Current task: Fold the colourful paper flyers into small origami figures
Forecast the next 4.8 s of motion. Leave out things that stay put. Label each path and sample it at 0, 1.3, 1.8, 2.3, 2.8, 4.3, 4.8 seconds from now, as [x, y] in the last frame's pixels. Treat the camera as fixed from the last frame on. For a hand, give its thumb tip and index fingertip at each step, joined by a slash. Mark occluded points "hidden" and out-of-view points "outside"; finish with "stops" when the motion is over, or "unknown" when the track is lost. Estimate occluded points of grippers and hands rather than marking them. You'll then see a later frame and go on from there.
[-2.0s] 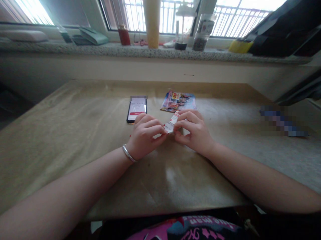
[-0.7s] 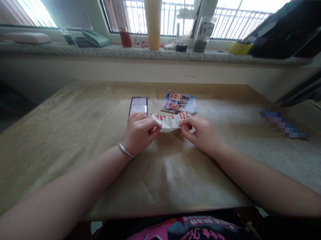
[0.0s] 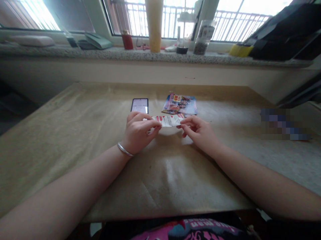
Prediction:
red and white folded paper flyer: [169, 121] [172, 125] [172, 125] [174, 126] [181, 112] [171, 120] [170, 119]
left hand: [160, 126]/[159, 127] [160, 131]/[162, 129] [163, 135]/[170, 131] [160, 132]/[162, 128] [158, 131]/[162, 130] [167, 124]/[156, 111] [167, 126]/[163, 122]
right hand: [181, 127]/[181, 125] [184, 126]/[182, 114] [183, 129]/[179, 121] [183, 127]/[185, 128] [189, 117]/[194, 117] [180, 128]/[181, 124] [180, 124]/[187, 125]

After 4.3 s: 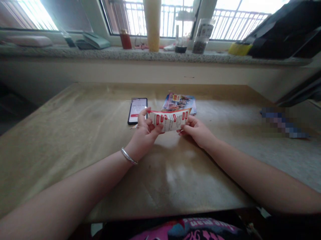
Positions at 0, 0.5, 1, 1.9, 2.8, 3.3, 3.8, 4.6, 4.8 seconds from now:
red and white folded paper flyer: [170, 120] [169, 119] [169, 122] [169, 122] [169, 123] [169, 124] [170, 124] [169, 127] [169, 128]
left hand: [165, 124]/[154, 110] [165, 126]/[161, 122] [164, 127]/[162, 126] [161, 125]/[161, 126] [171, 132]/[168, 128] [169, 134]/[169, 128] [169, 135]/[170, 128] [170, 127]/[167, 126] [169, 126]/[164, 127]
right hand: [178, 128]/[180, 124] [178, 124]/[186, 124] [173, 128]/[177, 126] [178, 122]/[176, 122] [169, 131]/[170, 128] [167, 136]/[168, 128] [168, 136]/[170, 127] [170, 129]/[173, 131] [171, 130]/[172, 128]

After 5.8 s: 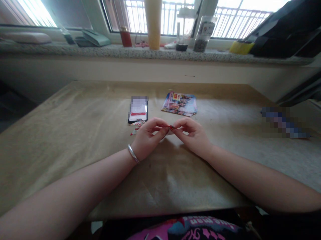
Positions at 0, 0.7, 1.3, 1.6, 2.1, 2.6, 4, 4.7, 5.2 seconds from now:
left hand: [169, 129]/[168, 129] [169, 132]/[170, 131] [169, 129]/[167, 127] [169, 129]/[167, 126] [172, 130]/[170, 127] [167, 131]/[170, 126] [167, 136]/[169, 130] [168, 137]/[170, 131] [169, 139]/[173, 138]
right hand: [173, 130]/[174, 130] [174, 132]/[173, 132] [172, 128]/[172, 128] [171, 128]/[171, 122] [170, 126]/[170, 121] [172, 126]/[168, 120] [173, 131]/[171, 127] [173, 129]/[169, 128] [171, 137]/[169, 128]

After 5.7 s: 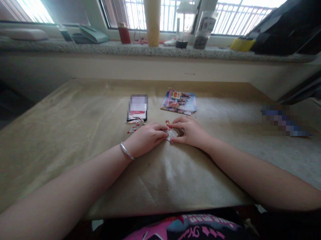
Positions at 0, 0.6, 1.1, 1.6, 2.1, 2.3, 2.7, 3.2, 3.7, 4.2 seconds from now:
bunch of paper scraps: [136, 125] [136, 125] [136, 125] [136, 125] [136, 125] [136, 125] [136, 125] [136, 125] [136, 125] [131, 120]
left hand: [166, 137]/[169, 137] [165, 137]/[170, 133] [166, 136]/[170, 134] [166, 137]/[169, 135] [165, 134]/[165, 133] [163, 133]/[170, 130] [162, 135]/[168, 133] [161, 136]/[165, 133] [162, 139]/[169, 133] [158, 132]/[164, 130]
right hand: [170, 141]/[168, 127] [170, 142]/[167, 124] [172, 131]/[165, 124] [172, 129]/[166, 125] [171, 128]/[167, 125] [171, 129]/[167, 127] [174, 133]/[171, 134] [177, 133]/[176, 135] [175, 127]/[170, 126] [172, 131]/[169, 128]

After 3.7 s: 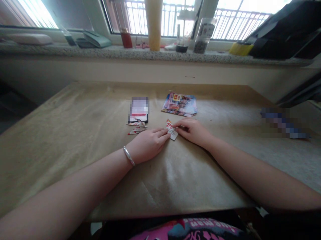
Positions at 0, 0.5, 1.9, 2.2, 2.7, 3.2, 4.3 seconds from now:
bunch of paper scraps: [136, 128] [136, 123] [162, 107] [165, 109] stops
left hand: [165, 141]/[171, 135] [161, 134]/[166, 132] [158, 102]/[153, 105] [160, 100]/[157, 93] [166, 134]/[170, 132] [164, 134]/[169, 129] [160, 130]/[161, 131]
right hand: [177, 129]/[172, 128] [174, 133]/[171, 130] [176, 131]/[172, 129] [177, 131]/[173, 129] [174, 131]/[172, 127] [174, 137]/[172, 131] [178, 132]/[180, 134]

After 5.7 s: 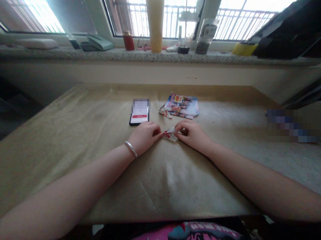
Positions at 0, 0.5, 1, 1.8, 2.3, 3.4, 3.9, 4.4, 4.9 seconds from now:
left hand: [162, 134]/[158, 136] [159, 133]/[158, 135] [159, 135]/[159, 135] [160, 135]/[162, 135] [163, 136]/[161, 137] [164, 135]/[165, 137] [164, 136]/[163, 137] [159, 136]/[158, 137] [159, 136]/[157, 138]
right hand: [177, 134]/[176, 134] [177, 134]/[178, 134] [178, 135]/[176, 136] [179, 134]/[178, 134] [178, 134]/[177, 136] [174, 135]/[174, 135] [175, 136]/[176, 137] [184, 136]/[184, 137] [178, 137]/[177, 136]

